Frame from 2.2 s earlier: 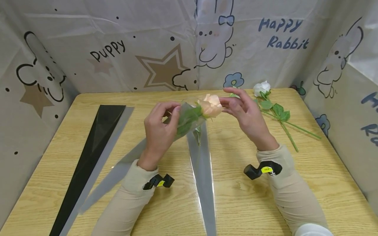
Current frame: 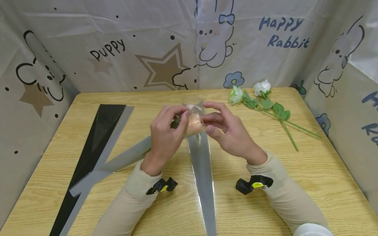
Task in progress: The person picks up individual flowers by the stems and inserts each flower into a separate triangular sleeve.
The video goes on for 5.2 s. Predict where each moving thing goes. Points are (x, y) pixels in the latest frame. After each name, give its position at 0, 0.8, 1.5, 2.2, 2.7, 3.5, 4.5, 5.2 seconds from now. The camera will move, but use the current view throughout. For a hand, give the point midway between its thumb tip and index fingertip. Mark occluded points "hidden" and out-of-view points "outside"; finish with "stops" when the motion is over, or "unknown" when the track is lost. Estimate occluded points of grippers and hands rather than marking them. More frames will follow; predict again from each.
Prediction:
peach rose: (193, 123) (190, 129) (193, 131) (207, 111) (222, 98) (171, 91) (175, 108) (172, 109)
grey translucent triangular sleeve: (139, 150) (141, 148) (144, 148) (147, 151) (183, 149) (180, 150) (184, 157) (182, 157)
left hand: (183, 112) (183, 112) (188, 115) (189, 113) (197, 124) (172, 112) (173, 125) (161, 119)
right hand: (200, 116) (206, 111) (191, 123) (211, 104) (228, 91) (228, 94) (231, 95) (236, 99)

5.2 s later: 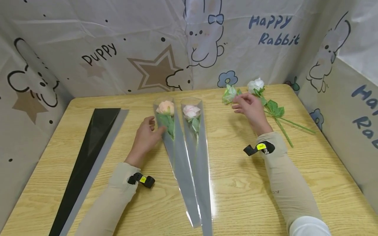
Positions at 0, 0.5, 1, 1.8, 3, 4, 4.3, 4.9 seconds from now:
black triangular sleeve: (86, 158) (86, 158) (102, 134) (102, 133) (116, 137) (155, 128) (178, 122) (192, 133)
left hand: (156, 120) (133, 111) (98, 114) (93, 120) (100, 106) (143, 102) (154, 91) (175, 99)
right hand: (229, 99) (219, 106) (214, 112) (211, 117) (210, 117) (209, 117) (206, 120) (202, 118)

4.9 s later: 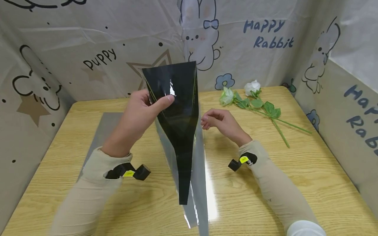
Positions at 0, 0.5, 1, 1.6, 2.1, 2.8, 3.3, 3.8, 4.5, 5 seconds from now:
black triangular sleeve: (180, 128) (176, 133) (189, 138) (190, 139) (190, 137) (199, 138) (199, 138) (200, 142) (205, 149) (206, 151)
left hand: (170, 99) (177, 106) (182, 107) (178, 104) (169, 101) (161, 112) (164, 117) (170, 119) (178, 123) (182, 126)
right hand: (199, 119) (197, 121) (190, 127) (188, 132) (186, 133) (197, 129) (199, 131) (196, 124) (188, 125) (189, 124)

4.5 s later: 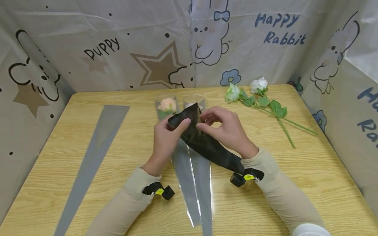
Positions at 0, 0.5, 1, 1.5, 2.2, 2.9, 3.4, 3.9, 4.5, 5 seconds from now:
black triangular sleeve: (211, 148) (213, 150) (214, 151) (215, 154) (216, 148) (216, 153) (220, 151) (221, 162) (203, 156) (184, 152)
right hand: (195, 122) (196, 122) (201, 117) (201, 118) (205, 115) (205, 115) (204, 115) (201, 118) (213, 102) (211, 104)

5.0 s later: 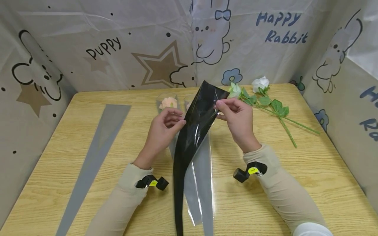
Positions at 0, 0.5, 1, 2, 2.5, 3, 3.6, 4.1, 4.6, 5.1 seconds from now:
black triangular sleeve: (185, 151) (173, 147) (179, 151) (149, 147) (148, 145) (142, 151) (144, 148) stops
left hand: (180, 118) (177, 116) (196, 112) (191, 114) (189, 114) (187, 112) (188, 113) (188, 115) stops
right hand: (212, 103) (208, 108) (199, 114) (202, 113) (200, 116) (201, 116) (201, 117) (206, 114) (225, 105) (243, 98)

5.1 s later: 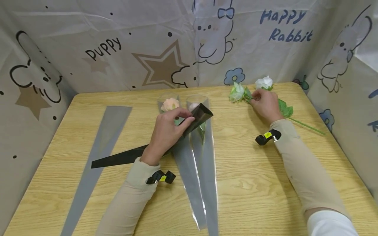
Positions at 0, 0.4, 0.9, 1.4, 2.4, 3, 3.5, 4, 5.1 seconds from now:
light green rose: (250, 98) (248, 97) (248, 95) (247, 96) (269, 78) (284, 77) (298, 77) (326, 64) (306, 72)
left hand: (189, 117) (188, 117) (189, 118) (189, 118) (191, 118) (192, 119) (193, 119) (194, 120) (196, 121)
right hand: (246, 98) (244, 98) (244, 99) (245, 98) (262, 72) (277, 57) (294, 55) (323, 44) (303, 54)

